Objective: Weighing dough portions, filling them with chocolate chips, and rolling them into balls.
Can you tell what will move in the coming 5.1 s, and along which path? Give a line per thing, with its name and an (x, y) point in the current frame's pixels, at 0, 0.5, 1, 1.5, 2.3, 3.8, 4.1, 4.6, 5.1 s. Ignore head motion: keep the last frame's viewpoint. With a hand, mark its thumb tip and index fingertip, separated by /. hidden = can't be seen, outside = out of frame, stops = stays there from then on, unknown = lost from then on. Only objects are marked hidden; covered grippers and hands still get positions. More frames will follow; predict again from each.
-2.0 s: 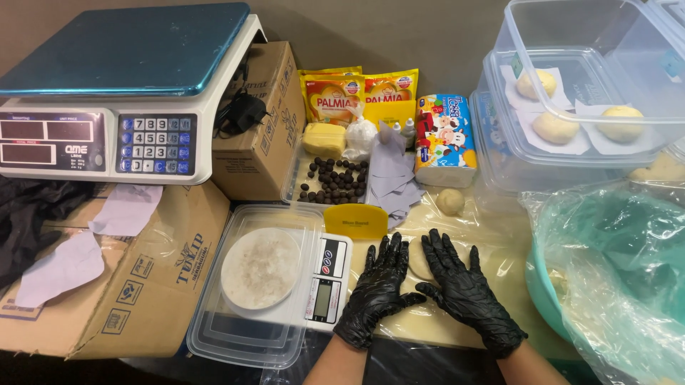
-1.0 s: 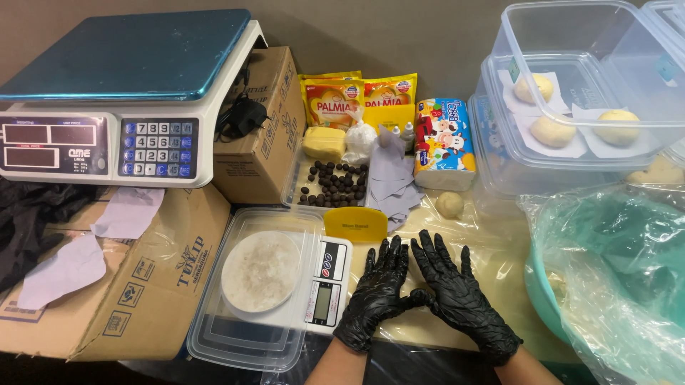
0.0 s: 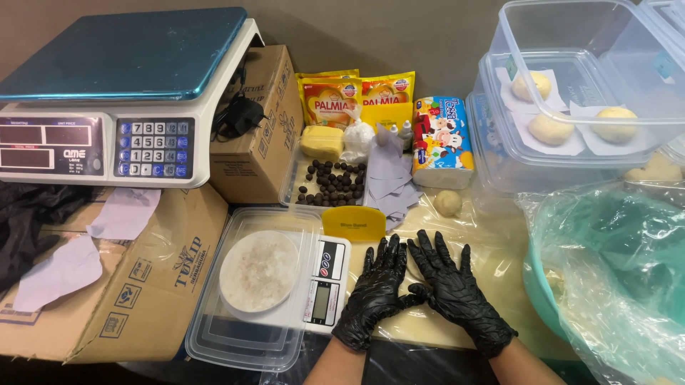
left hand: (422, 295)/(402, 244) (421, 297)/(403, 245) (423, 297)/(403, 244) (422, 298)/(403, 245) (422, 296)/(403, 245) (423, 300)/(404, 244) (423, 298)/(404, 244) (421, 298)/(402, 244) (429, 311)/(420, 253)
right hand: (409, 286)/(412, 244) (411, 285)/(416, 242) (417, 289)/(422, 245) (412, 299)/(417, 249) (410, 287)/(412, 245) (432, 296)/(435, 249) (429, 309)/(435, 254) (423, 323)/(426, 264) (422, 326)/(423, 266)

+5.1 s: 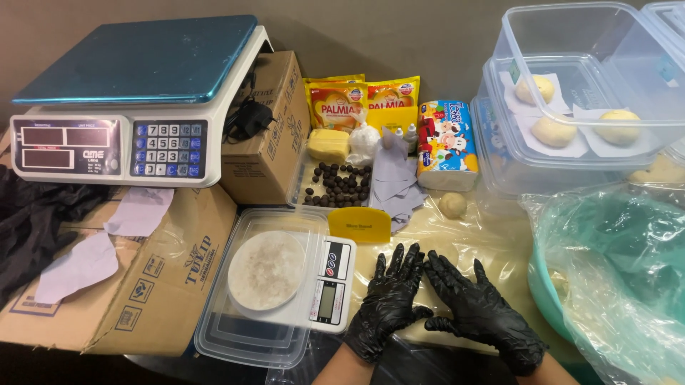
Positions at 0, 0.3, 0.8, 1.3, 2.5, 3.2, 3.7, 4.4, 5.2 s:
left hand: (432, 311)/(423, 254) (436, 315)/(423, 253) (431, 304)/(412, 249) (433, 307)/(408, 246) stops
right hand: (425, 328)/(426, 266) (433, 326)/(436, 266) (434, 305)/(440, 250) (418, 286)/(426, 236) (418, 301)/(416, 255) (426, 319)/(429, 268) (436, 300)/(442, 252) (427, 265)/(432, 229) (410, 287)/(414, 241)

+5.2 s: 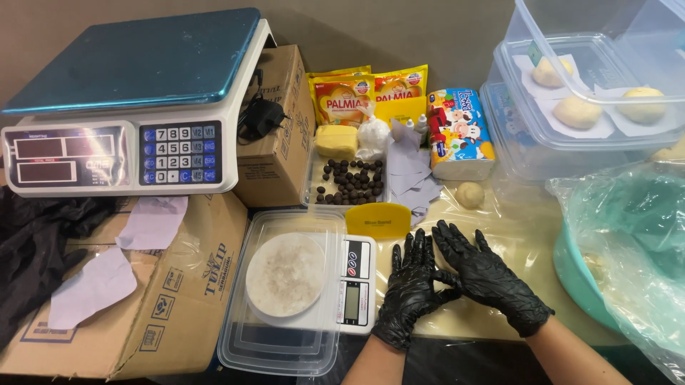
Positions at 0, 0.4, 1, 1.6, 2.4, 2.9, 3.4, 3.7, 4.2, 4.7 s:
left hand: (461, 290)/(429, 236) (456, 289)/(432, 236) (459, 296)/(428, 235) (458, 290)/(429, 236) (461, 290)/(431, 237) (460, 291)/(443, 244) (456, 290)/(430, 237) stops
right hand: (436, 279)/(437, 232) (433, 289)/(433, 242) (446, 298)/(448, 248) (456, 280)/(460, 234) (443, 264)/(445, 222) (433, 273)/(429, 233) (437, 298)/(437, 248) (446, 306)/(442, 258) (456, 290)/(458, 241) (463, 265)/(464, 221)

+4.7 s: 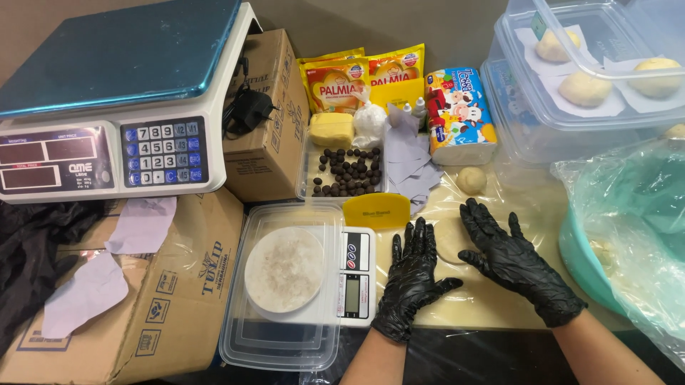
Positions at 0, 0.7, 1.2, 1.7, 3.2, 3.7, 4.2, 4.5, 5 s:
left hand: (462, 281)/(429, 226) (463, 282)/(452, 250) (458, 280)/(430, 227) stops
right hand: (462, 254)/(463, 209) (438, 262)/(441, 215) (437, 280)/(435, 231) (447, 294)/(441, 246) (441, 257)/(443, 211) (430, 270)/(428, 231) (445, 293)/(440, 247) (453, 286)/(453, 239) (455, 266)/(454, 220)

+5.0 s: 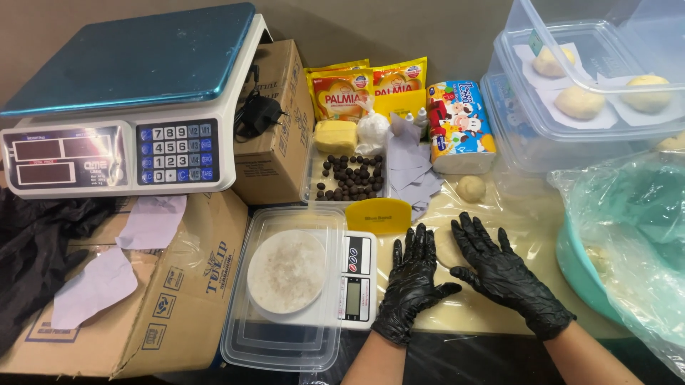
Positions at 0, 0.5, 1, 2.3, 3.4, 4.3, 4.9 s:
right hand: (454, 271)/(455, 226) (438, 272)/(438, 224) (440, 288)/(436, 245) (450, 257)/(454, 215) (444, 295)/(438, 251) (455, 273)/(454, 229) (439, 270)/(437, 227)

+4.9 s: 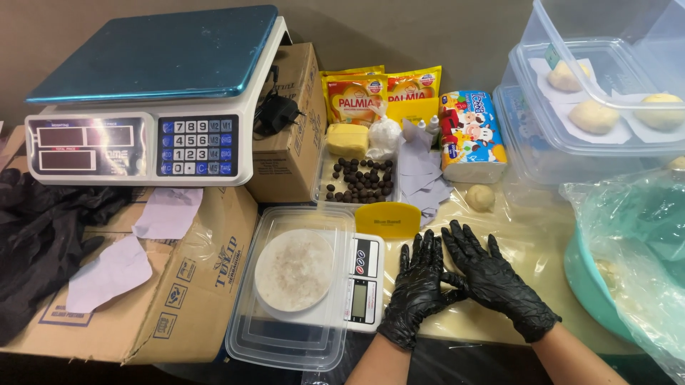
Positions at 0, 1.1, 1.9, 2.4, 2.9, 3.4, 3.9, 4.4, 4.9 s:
left hand: (467, 294)/(437, 238) (464, 292)/(437, 239) (466, 293)/(438, 239) (468, 295)/(462, 271) (467, 300)/(442, 238) (466, 293)/(440, 239) (466, 295)/(439, 239) (467, 295)/(438, 239) (467, 294)/(460, 273)
right hand: (444, 276)/(445, 233) (455, 300)/(452, 258) (460, 277)/(461, 234) (442, 275)/(441, 234) (441, 296)/(442, 247) (465, 305)/(465, 258) (470, 291)/(473, 244) (452, 272)/(456, 230) (437, 276)/(437, 236)

